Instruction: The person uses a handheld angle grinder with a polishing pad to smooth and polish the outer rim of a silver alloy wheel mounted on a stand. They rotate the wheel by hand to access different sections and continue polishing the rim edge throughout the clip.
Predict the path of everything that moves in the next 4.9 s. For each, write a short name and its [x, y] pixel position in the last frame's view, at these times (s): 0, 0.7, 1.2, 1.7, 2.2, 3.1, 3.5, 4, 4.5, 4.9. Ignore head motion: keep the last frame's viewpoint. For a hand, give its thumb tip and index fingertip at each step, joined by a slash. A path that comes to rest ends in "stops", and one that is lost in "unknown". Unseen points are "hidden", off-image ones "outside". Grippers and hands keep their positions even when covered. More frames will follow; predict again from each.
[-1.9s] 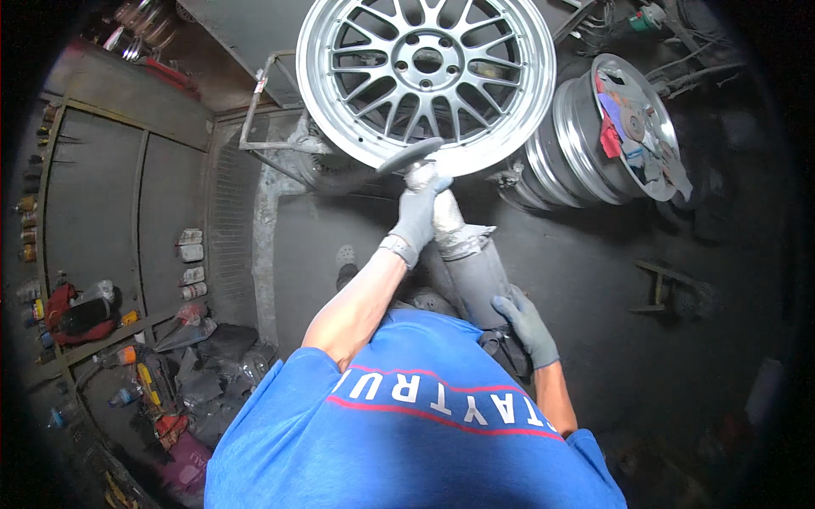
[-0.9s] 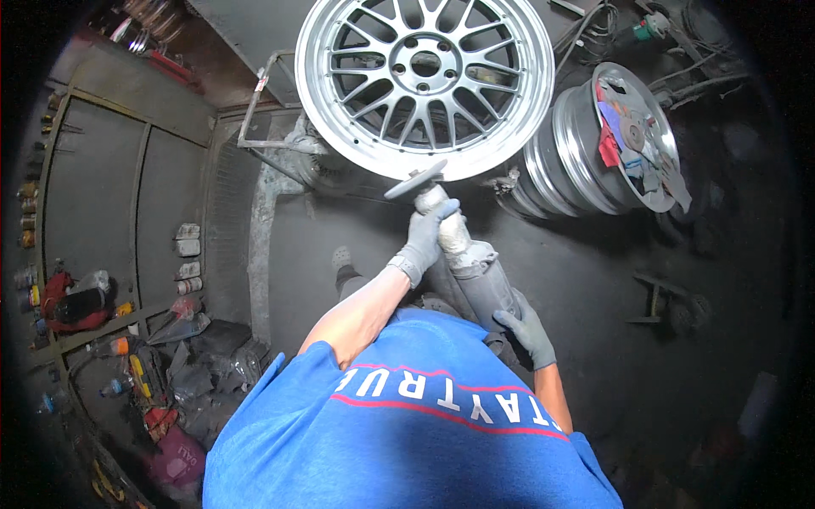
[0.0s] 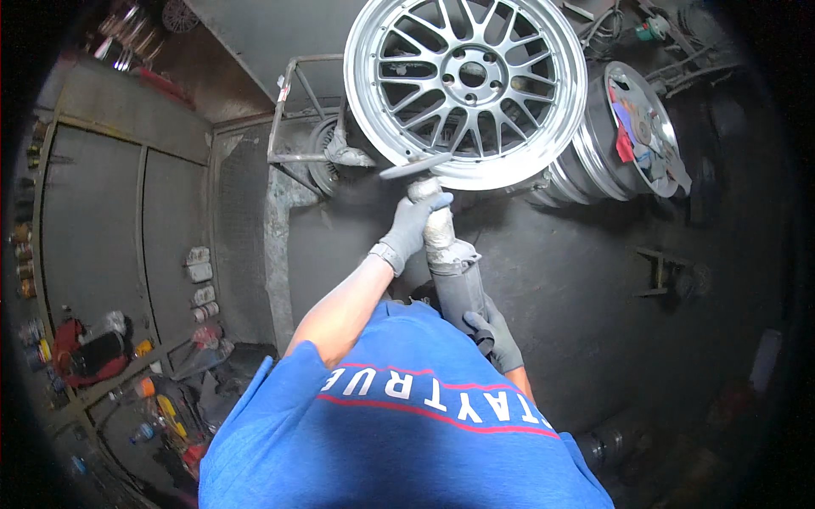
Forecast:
grey handheld grinder with polishing disc: [452, 263] [401, 248] [416, 270] [436, 265] [390, 262] [420, 259] [425, 261] [397, 262] [333, 244] [334, 246]
left hand: [446, 197]/[442, 196] [356, 201]/[355, 196] [363, 242]/[358, 235] [411, 215]/[409, 206] [336, 223]/[338, 222] [358, 234]/[361, 234] [370, 240]/[368, 236] [333, 248]/[338, 245] [275, 208]/[282, 207] [281, 208]/[286, 207]
right hand: [466, 315]/[471, 291] [451, 270]/[447, 259] [457, 285]/[446, 267] [468, 295]/[467, 279] [435, 280]/[437, 261] [468, 263]/[457, 254] [471, 259]/[461, 256] [487, 280]/[474, 264] [425, 292]/[415, 277] [429, 291]/[410, 277]

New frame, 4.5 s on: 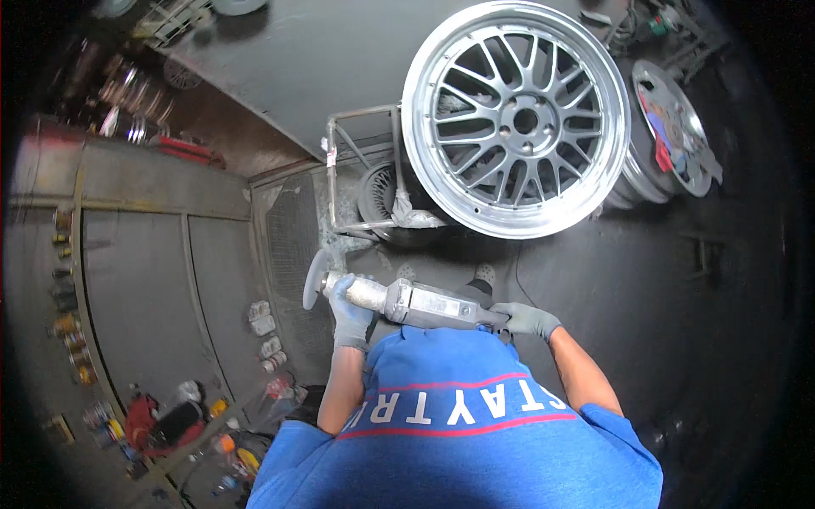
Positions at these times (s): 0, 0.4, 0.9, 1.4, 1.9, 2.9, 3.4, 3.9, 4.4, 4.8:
grey handheld grinder with polishing disc: [410, 303] [416, 303] [449, 314] [463, 316] [455, 330] [449, 329] [453, 328] [454, 327] [438, 330] [405, 337]
left hand: [349, 278]/[354, 273] [356, 277]/[358, 273] [378, 306]/[379, 303] [389, 316]/[391, 312] [382, 335]/[382, 332] [377, 333]/[383, 329] [381, 338]/[387, 334] [379, 333]/[387, 329] [368, 327]/[376, 323] [339, 332]/[344, 329]
right hand: [500, 334]/[488, 319] [504, 332]/[484, 319] [539, 257]/[539, 254] [570, 196]/[572, 183] [582, 191]/[582, 178] [601, 146]/[605, 124] unknown

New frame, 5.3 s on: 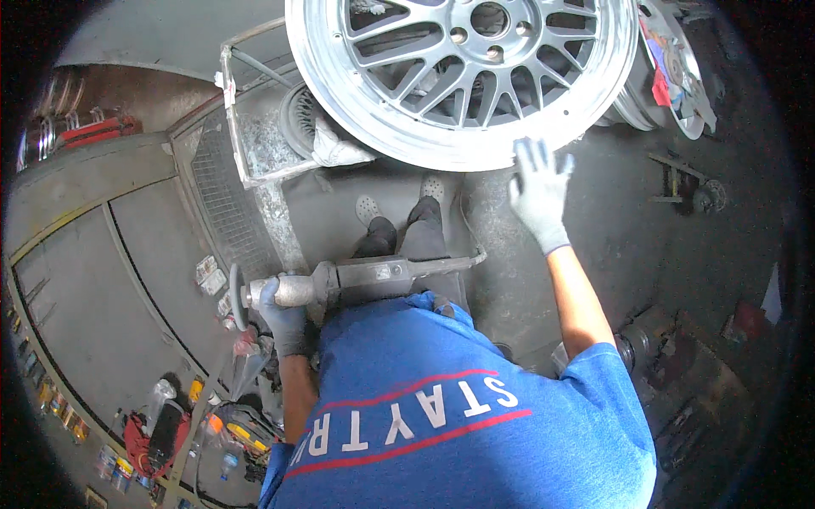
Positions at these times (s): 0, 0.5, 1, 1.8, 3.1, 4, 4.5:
grey handheld grinder with polishing disc: [346, 282] [332, 265] [277, 186] [275, 108] stops
silver mesh-spoke alloy wheel: [484, 25] [484, 25] [484, 25] [484, 25] [465, 17] outside outside
left hand: [271, 283]/[280, 275] [259, 257]/[266, 246] [208, 112]/[224, 101] [250, 34]/[261, 30] [373, 301]/[379, 302] [477, 324]/[478, 323] [414, 335]/[414, 329]
right hand: [515, 181]/[520, 143] [427, 271]/[418, 255] [388, 271]/[386, 245] [316, 215]/[329, 202] outside [449, 68]/[449, 63] outside

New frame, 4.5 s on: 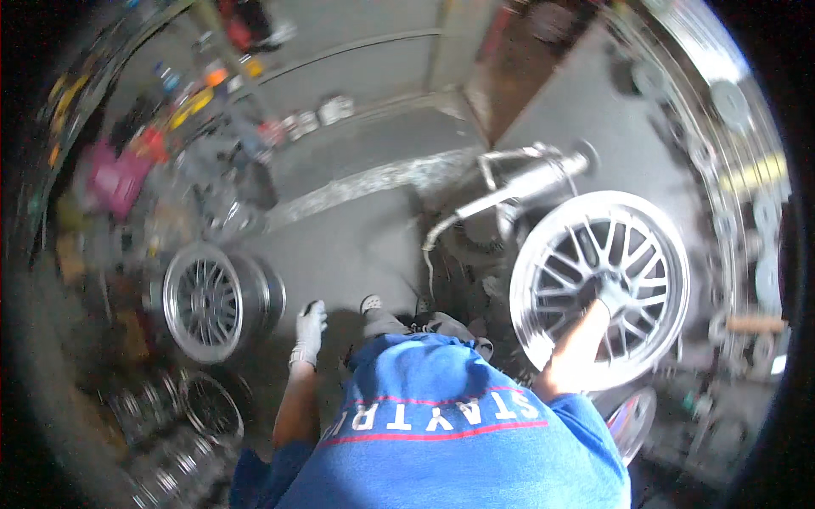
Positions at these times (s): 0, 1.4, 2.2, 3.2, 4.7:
silver mesh-spoke alloy wheel: [601, 290] [483, 377] [321, 366] [222, 281] [177, 301]
left hand: [320, 301]/[321, 302] [533, 421]/[521, 403] [226, 375]/[230, 374] [224, 347]/[235, 338] [232, 401]/[234, 404]
right hand: [632, 292]/[624, 283] [471, 424]/[470, 416] [363, 372]/[363, 358] [208, 311]/[206, 300] [181, 337]/[181, 329]

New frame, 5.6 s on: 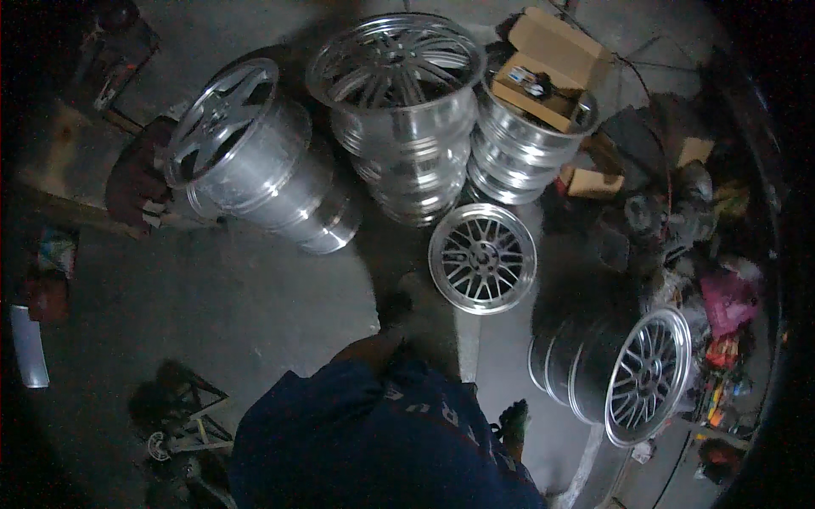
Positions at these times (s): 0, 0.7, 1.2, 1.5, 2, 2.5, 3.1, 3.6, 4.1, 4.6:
silver mesh-spoke alloy wheel: [483, 258] [483, 258] [483, 258] [483, 258] [476, 269] [479, 265] [465, 279] [473, 353] outside outside
left hand: [427, 316]/[426, 317] [392, 266]/[389, 266] [384, 280]/[391, 266] [395, 259]/[398, 250] [404, 250]/[406, 241] [403, 253]/[404, 244] [411, 236]/[413, 223] [494, 307]/[483, 306] outside outside
right hand: [525, 401]/[515, 403] [467, 324]/[469, 328] [442, 268]/[444, 271] [473, 240]/[477, 256] [470, 245]/[469, 254] [469, 241]/[468, 248] [463, 296]/[470, 293] [438, 369]/[449, 366] [391, 444]/[400, 441] [427, 496]/[432, 493]

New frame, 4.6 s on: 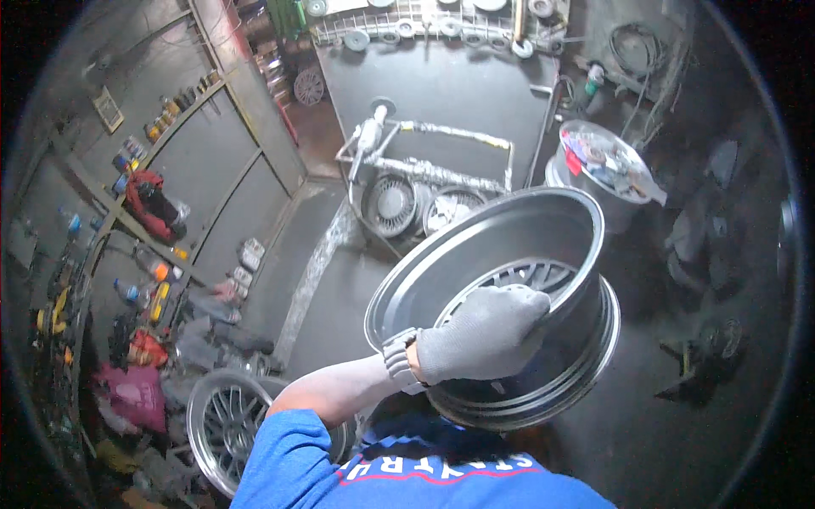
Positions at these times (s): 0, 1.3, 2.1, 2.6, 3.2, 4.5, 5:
silver mesh-spoke alloy wheel: [497, 309] [449, 101] [455, 130] [450, 117] [456, 138] stops
left hand: [535, 327]/[529, 320] [447, 48]/[455, 46] [425, 85]/[426, 86] [404, 104]/[401, 99] [396, 143]/[393, 150] [391, 141]/[382, 136] [393, 120]/[387, 123]
right hand: [501, 398]/[494, 390] [457, 160]/[452, 157] [456, 127]/[453, 126] [508, 116]/[517, 117] [521, 143]/[531, 151] [512, 123]/[525, 130] [503, 171]/[509, 177]

